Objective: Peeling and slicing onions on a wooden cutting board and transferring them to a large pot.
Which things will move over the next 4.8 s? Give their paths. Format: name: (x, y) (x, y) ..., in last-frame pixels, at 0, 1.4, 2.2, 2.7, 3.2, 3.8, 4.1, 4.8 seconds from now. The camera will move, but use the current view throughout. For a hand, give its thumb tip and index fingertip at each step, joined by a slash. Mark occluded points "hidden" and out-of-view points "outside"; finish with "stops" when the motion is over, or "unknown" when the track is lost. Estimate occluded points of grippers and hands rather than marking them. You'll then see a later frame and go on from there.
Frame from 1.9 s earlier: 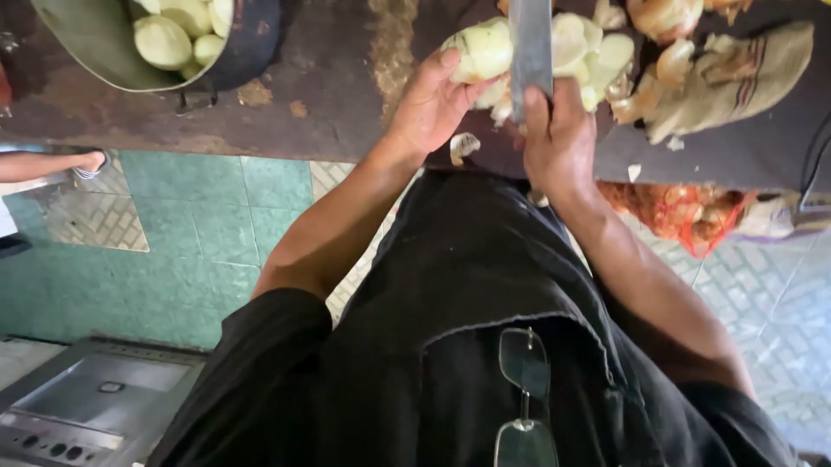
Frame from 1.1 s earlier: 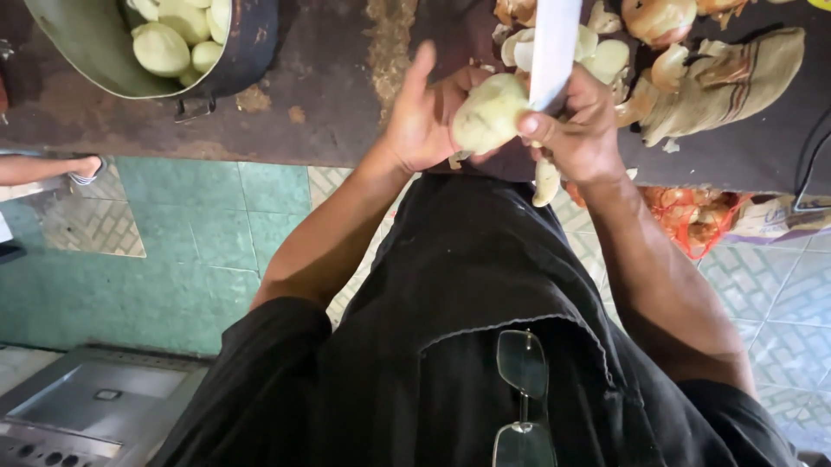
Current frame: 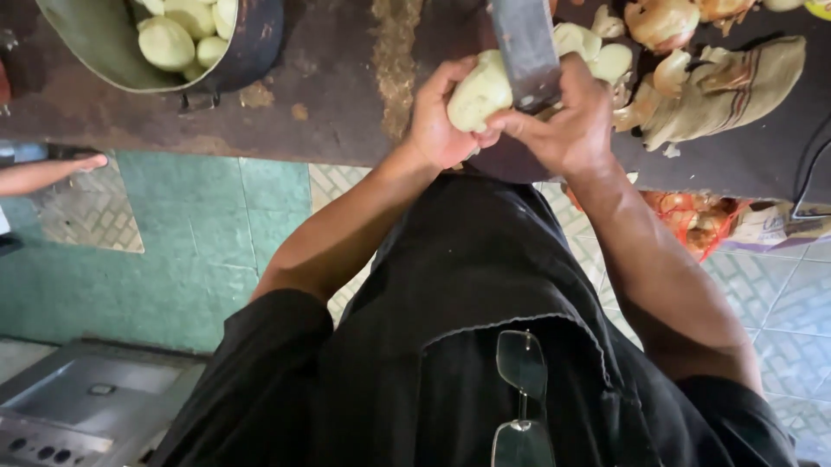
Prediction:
large kitchen knife: (530, 65) (516, 64) (514, 135) (514, 73) (484, 104) (529, 62) (513, 56) (514, 66)
onion with an orange skin patch: (480, 93) (477, 98) (454, 81) (477, 103) (472, 128) (475, 90) (480, 91) (495, 97)
left hand: (475, 64)/(492, 74) (473, 78)/(491, 63) (442, 72)/(450, 70) (474, 82)/(487, 75) (463, 90)/(479, 94) (462, 59)/(480, 65) (467, 55)/(486, 73) (473, 63)/(496, 80)
right hand: (487, 121)/(545, 84) (492, 132)/(544, 90) (520, 190)/(531, 165) (494, 136)/(556, 106) (493, 151)/(532, 141) (493, 129)/(538, 81) (482, 113)/(533, 79) (490, 131)/(547, 105)

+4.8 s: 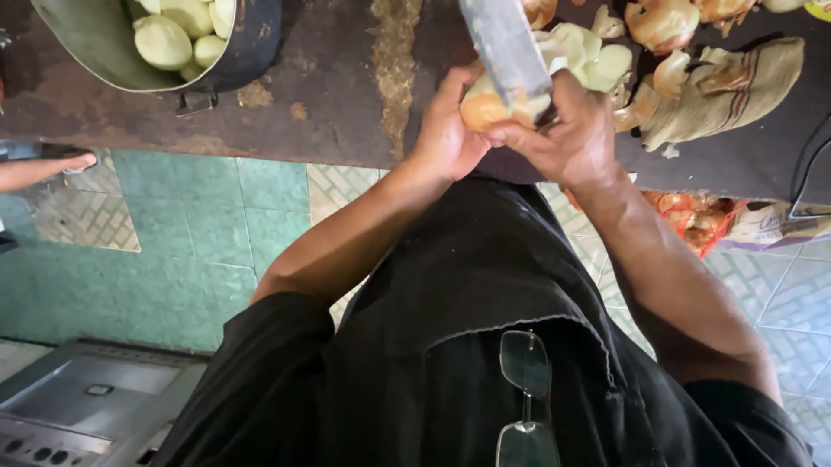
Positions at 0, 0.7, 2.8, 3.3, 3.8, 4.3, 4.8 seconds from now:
large kitchen knife: (517, 71) (560, 75) (648, 122) (745, 185) (773, 189) (710, 111) (519, 144)
onion with an orange skin patch: (497, 101) (462, 76) hidden hidden hidden hidden hidden
small yellow onion: hidden hidden hidden hidden hidden (571, 53) (471, 123)
left hand: (476, 67)/(499, 84) (453, 66)/(469, 52) (348, 21)/(366, 39) unknown
right hand: (493, 136)/(549, 110) (543, 138)/(578, 117) (641, 153)/(630, 172) (733, 209)/(717, 226) (766, 213)/(753, 234) (689, 176)/(695, 166) (536, 191)/(540, 159)

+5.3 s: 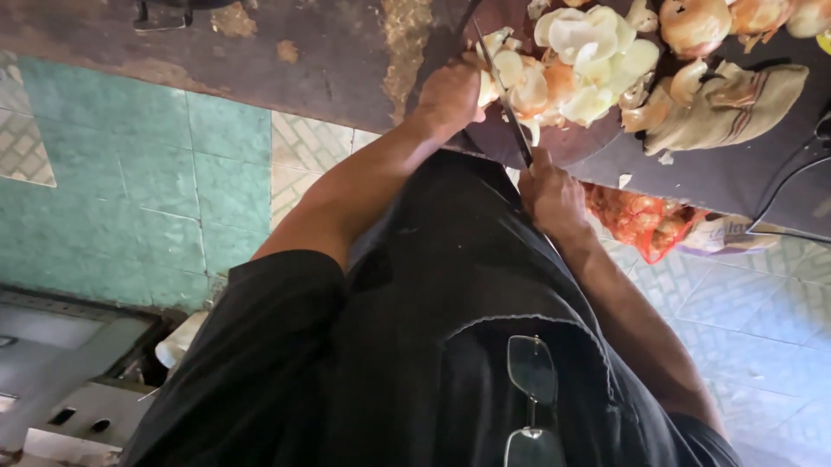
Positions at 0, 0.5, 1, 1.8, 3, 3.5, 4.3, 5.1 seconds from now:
large kitchen knife: (512, 119) (499, 87) (491, 86) (546, 94) (522, 116) (531, 108) (511, 114) (502, 90)
small yellow onion: (479, 87) (478, 80) (461, 97) (491, 92) (466, 80) (485, 90) (480, 90) (468, 73)
left hand: (483, 124)/(471, 67) (482, 122)/(470, 64) (465, 126)/(459, 69) (483, 124)/(486, 67) (466, 114)/(456, 52) (479, 115)/(476, 66) (471, 113)/(470, 71) (478, 102)/(462, 41)
right hand: (527, 171)/(532, 160) (511, 123)/(513, 121) (505, 117)/(508, 101) (540, 148)/(550, 140) (530, 161)/(531, 137) (532, 155)/(541, 139) (522, 157)/(526, 152) (510, 138)/(523, 123)

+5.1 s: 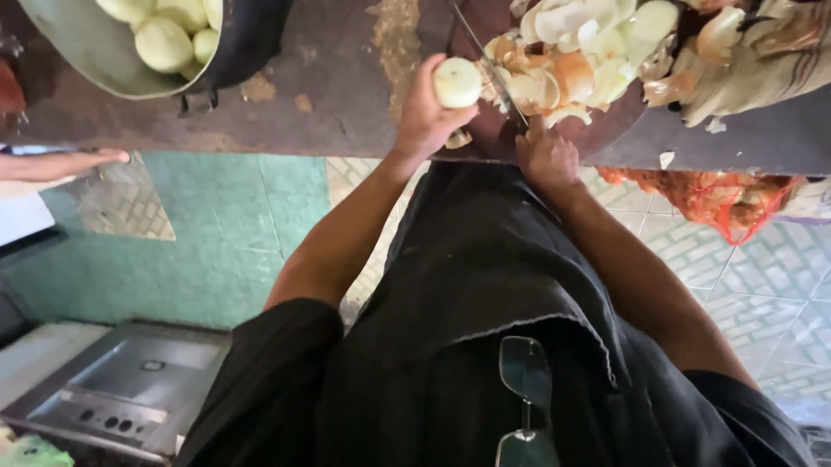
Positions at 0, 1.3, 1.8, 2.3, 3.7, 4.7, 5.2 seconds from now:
large kitchen knife: (503, 88) (558, 62) (521, 94) (580, 129) (506, 84) (554, 76) (685, 94)
small yellow onion: (457, 83) (507, 97) (502, 117) (486, 78) (484, 148) (471, 48) hidden
left hand: (473, 109)/(445, 53) (502, 140)/(500, 72) (498, 83)/(521, 91) (480, 65)/(475, 59) (482, 144)/(518, 119) (458, 51)/(454, 43) unknown
right hand: (520, 135)/(533, 117) (523, 114)/(548, 104) (524, 165)/(547, 142) (572, 198)/(560, 167) (519, 179)/(548, 128) (548, 127)/(566, 111) (690, 107)/(673, 139)

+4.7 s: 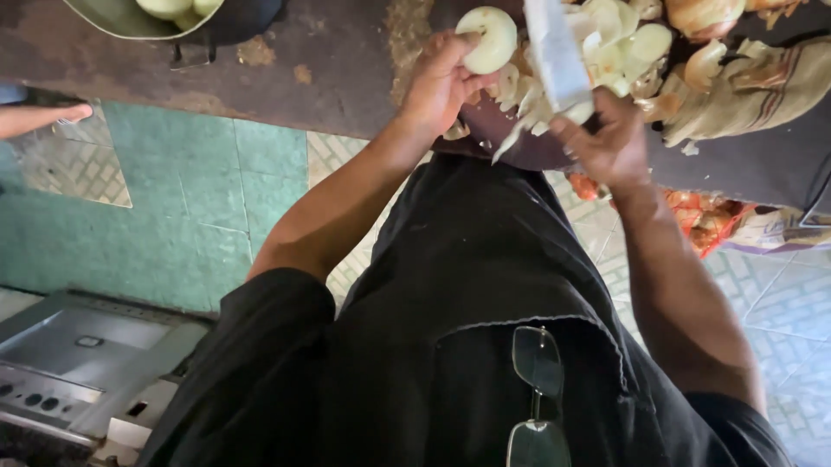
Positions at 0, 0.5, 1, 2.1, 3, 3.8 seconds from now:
large kitchen knife: (564, 75) (673, 111) (661, 152) (705, 146) (783, 93) (438, 128)
round reddish wooden cutting board: (545, 75) (545, 75) (545, 75) (579, 39) (518, 56) (102, 278)
pile of onion peels and trimmings: (584, 58) (584, 58) (584, 58) (622, 22) (501, 90) outside
right hand: (552, 122)/(569, 111) (676, 124)/(657, 152) (663, 174)/(659, 185) (727, 161)/(738, 167) (798, 128)/(798, 150) (452, 156)/(470, 152)

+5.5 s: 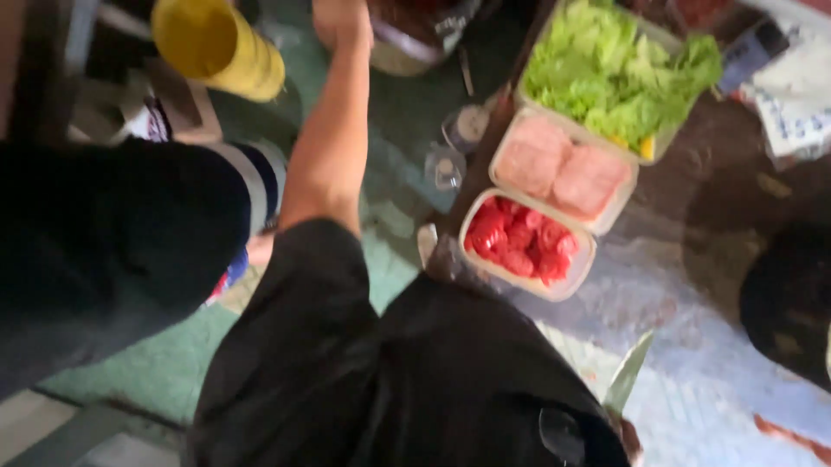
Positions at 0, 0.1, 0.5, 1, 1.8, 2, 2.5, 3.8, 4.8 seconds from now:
large kitchen knife: hidden hidden (612, 372) outside outside outside outside outside outside
round reddish wooden cutting board: (405, 19) (381, 30) (405, 146) (662, 413) outside outside outside stops
left hand: (362, 28)/(369, 41) (355, 27)/(361, 40) (356, 233)/(358, 209) (614, 452)/(599, 432) outside outside outside outside outside

